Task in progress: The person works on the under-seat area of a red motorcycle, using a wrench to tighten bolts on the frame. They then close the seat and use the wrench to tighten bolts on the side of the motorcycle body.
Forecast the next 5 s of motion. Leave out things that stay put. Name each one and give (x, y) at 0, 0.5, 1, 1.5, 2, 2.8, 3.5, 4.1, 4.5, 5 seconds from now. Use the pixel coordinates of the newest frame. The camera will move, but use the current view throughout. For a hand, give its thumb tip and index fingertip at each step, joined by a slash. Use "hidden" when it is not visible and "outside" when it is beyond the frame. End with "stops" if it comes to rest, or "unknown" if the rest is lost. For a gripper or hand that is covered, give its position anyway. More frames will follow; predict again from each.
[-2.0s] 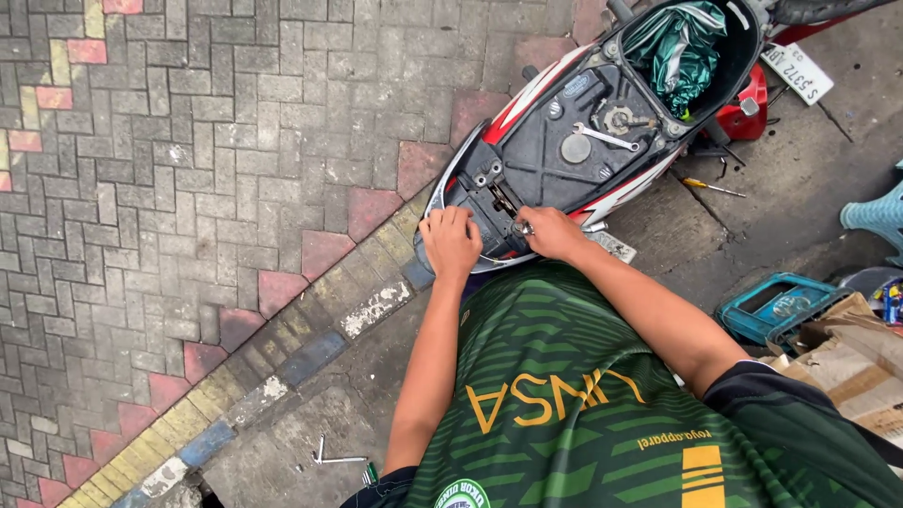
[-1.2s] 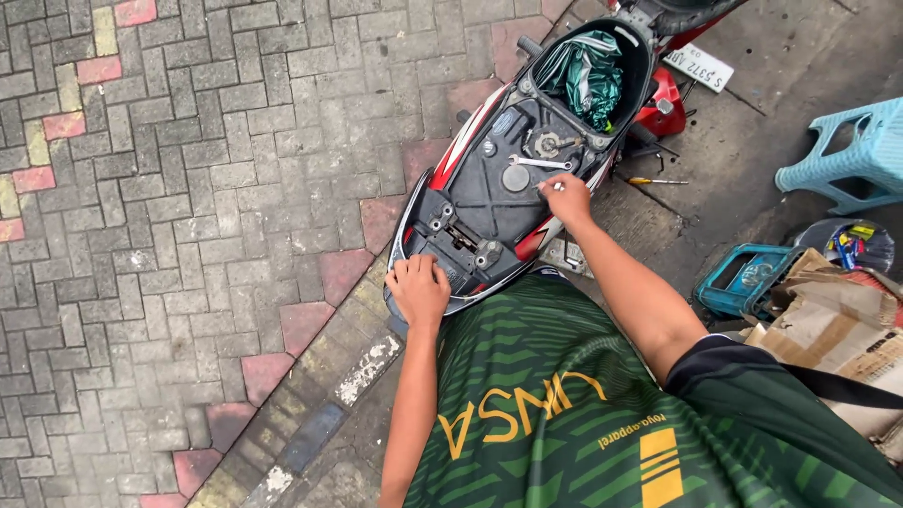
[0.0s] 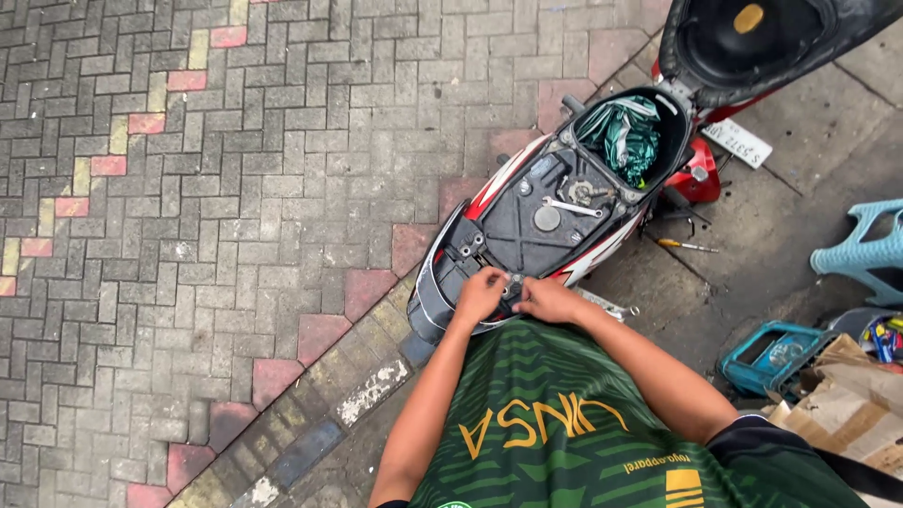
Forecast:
long silver ring wrench: (600, 302) (601, 315) (525, 289) (566, 290) (562, 294) (551, 292) (547, 287) (547, 267) (569, 242) (562, 273)
left hand: (508, 276)/(506, 275) (522, 300)/(521, 290) (489, 274)/(482, 259) (510, 280)/(509, 271) (514, 283)/(511, 274) (505, 287)/(515, 271) (509, 285)/(517, 274) (515, 285)/(515, 273) stops
right hand: (517, 309)/(525, 300) (509, 316)/(524, 302) (537, 295)/(552, 308) (572, 298)/(575, 313) (573, 303)/(576, 315) (561, 301)/(567, 309) (556, 294)/(562, 302) (560, 265)/(564, 271) (514, 274)/(523, 270) (517, 276)/(529, 281)

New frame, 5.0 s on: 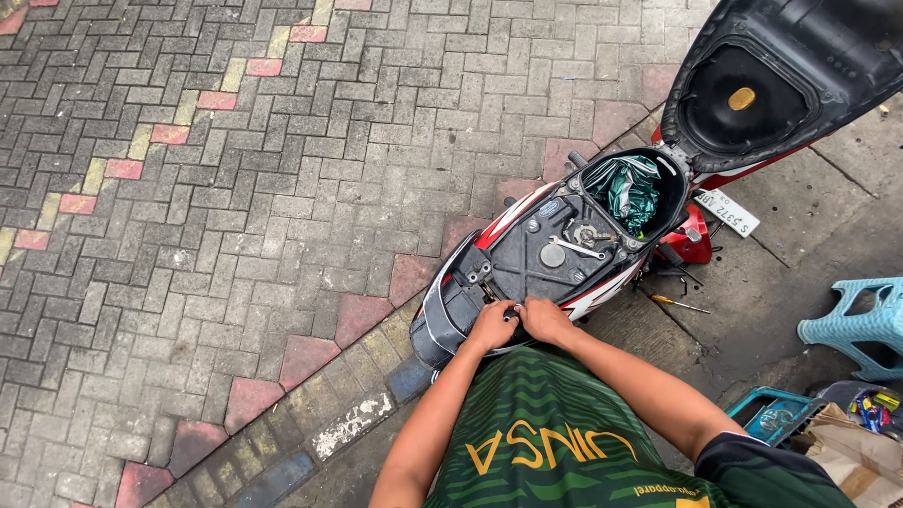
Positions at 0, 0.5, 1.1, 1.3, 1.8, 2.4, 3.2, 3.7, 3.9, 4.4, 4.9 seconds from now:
long silver ring wrench: (562, 309) (590, 335) (592, 332) (593, 331) (517, 254) (528, 247) (551, 307) (555, 309) (556, 308) (612, 346) (622, 354)
right hand: (518, 307)/(529, 314) (519, 305)/(529, 311) (522, 306)/(531, 313) (521, 306)/(531, 313) (519, 307)/(519, 303) (510, 293)/(514, 291) (548, 304)/(549, 300) (550, 306)/(551, 303) (550, 306)/(552, 303) (544, 307)/(546, 305) (543, 307)/(545, 305)

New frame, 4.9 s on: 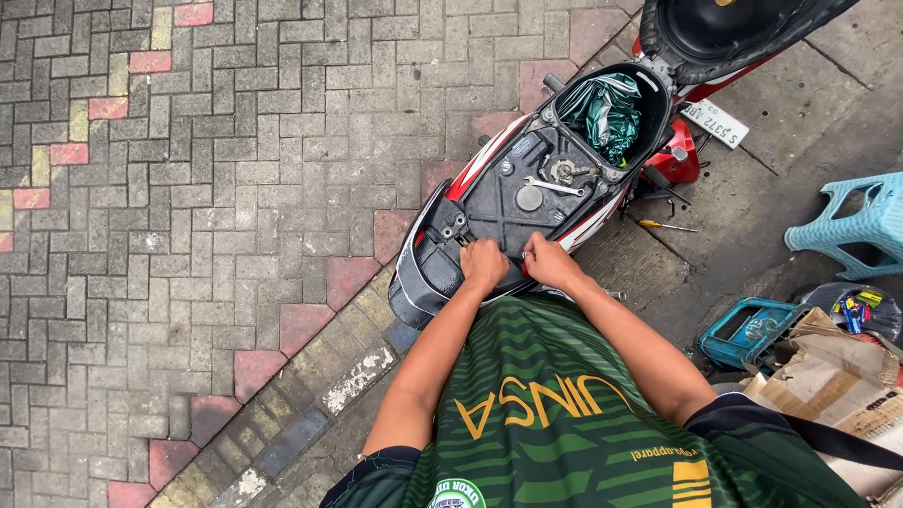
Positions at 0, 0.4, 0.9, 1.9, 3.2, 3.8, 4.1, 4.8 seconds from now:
long silver ring wrench: (610, 294) (577, 273) (541, 251) (538, 204) (509, 204) (550, 276) (547, 286) (508, 201)
left hand: (502, 254)/(495, 253) (499, 252)/(492, 257) (445, 265)/(448, 265) stops
right hand: (526, 255)/(528, 252) (512, 252)/(516, 249) (497, 252)/(502, 249) (496, 241)/(492, 237) (491, 258)/(487, 258) (503, 254)/(503, 249) (500, 259)/(501, 259) (493, 252)/(486, 260)

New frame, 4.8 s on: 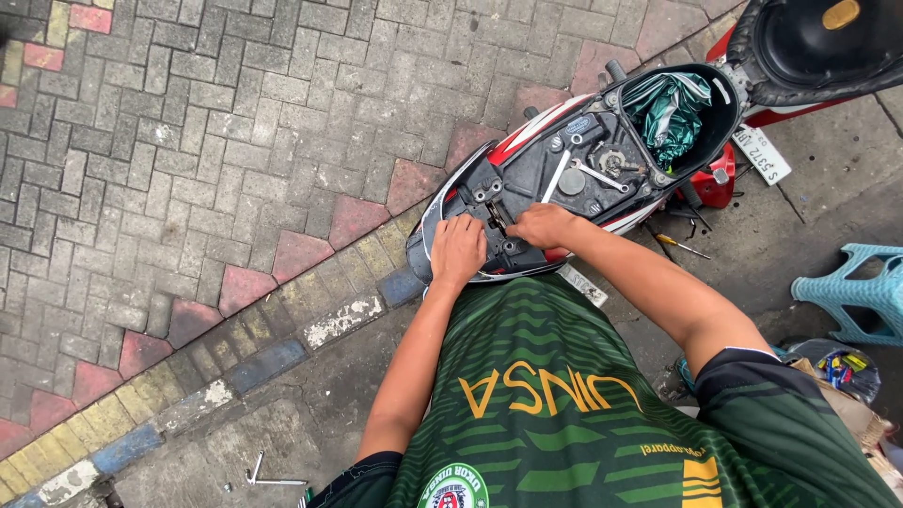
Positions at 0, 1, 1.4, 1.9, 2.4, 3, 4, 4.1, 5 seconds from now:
long silver ring wrench: (555, 181) (578, 279) (579, 286) stops
left hand: (482, 231)/(480, 230) (525, 238)/(525, 236) (523, 233)/(524, 235) (524, 232)/(525, 231) (526, 230)/(524, 228) (529, 231)/(522, 224) (530, 232)/(520, 229) stops
right hand: (525, 228)/(514, 235) (557, 245)/(556, 240) (558, 250)/(557, 246) (555, 250)/(554, 245) (552, 247)/(552, 245) (549, 251)/(549, 248) stops

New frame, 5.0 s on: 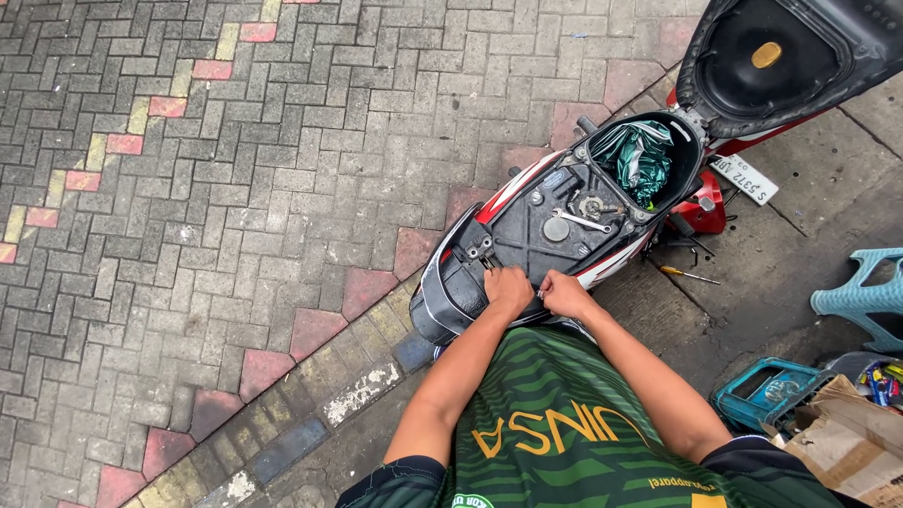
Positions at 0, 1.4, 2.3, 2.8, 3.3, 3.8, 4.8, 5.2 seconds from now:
long silver ring wrench: (577, 326) (574, 324) (601, 326) (617, 327) (616, 326) (617, 326) stops

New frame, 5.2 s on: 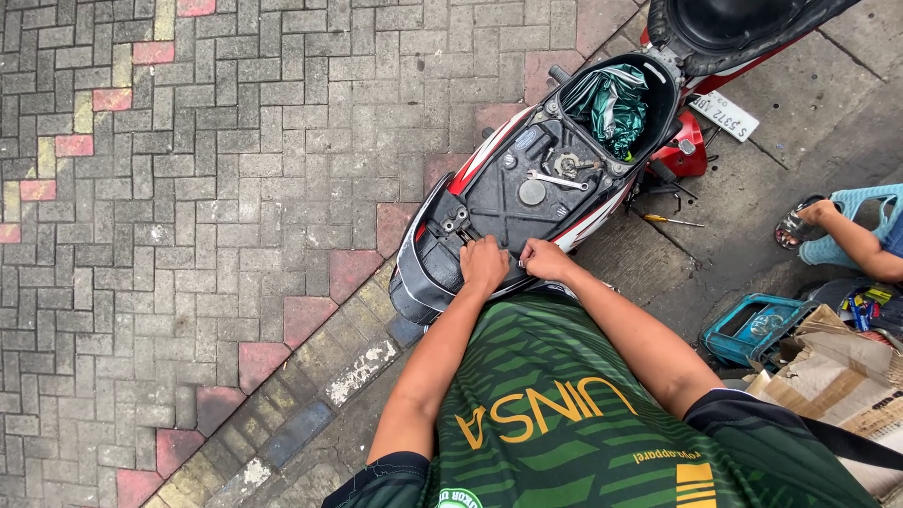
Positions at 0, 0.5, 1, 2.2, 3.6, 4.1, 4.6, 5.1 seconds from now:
long silver ring wrench: (607, 288) (606, 288) (606, 287) (605, 288) (605, 285) (543, 248) (547, 257) (549, 277)
small silver bolt: hidden hidden hidden hidden hidden (501, 237) (505, 244) (526, 268)
left hand: (505, 252)/(493, 248) (506, 255)/(497, 251) (506, 251)/(493, 248) (507, 253)/(494, 248) (505, 237)/(498, 247) (494, 230)/(494, 245) (500, 239)/(509, 253) (524, 262)/(516, 279)
right hand: (524, 265)/(522, 264) (524, 266)/(522, 265) (523, 266)/(522, 265) (523, 265)/(521, 265) (524, 266)/(523, 265) (542, 245)/(532, 245) (546, 251)/(531, 249) (533, 275)/(534, 271)

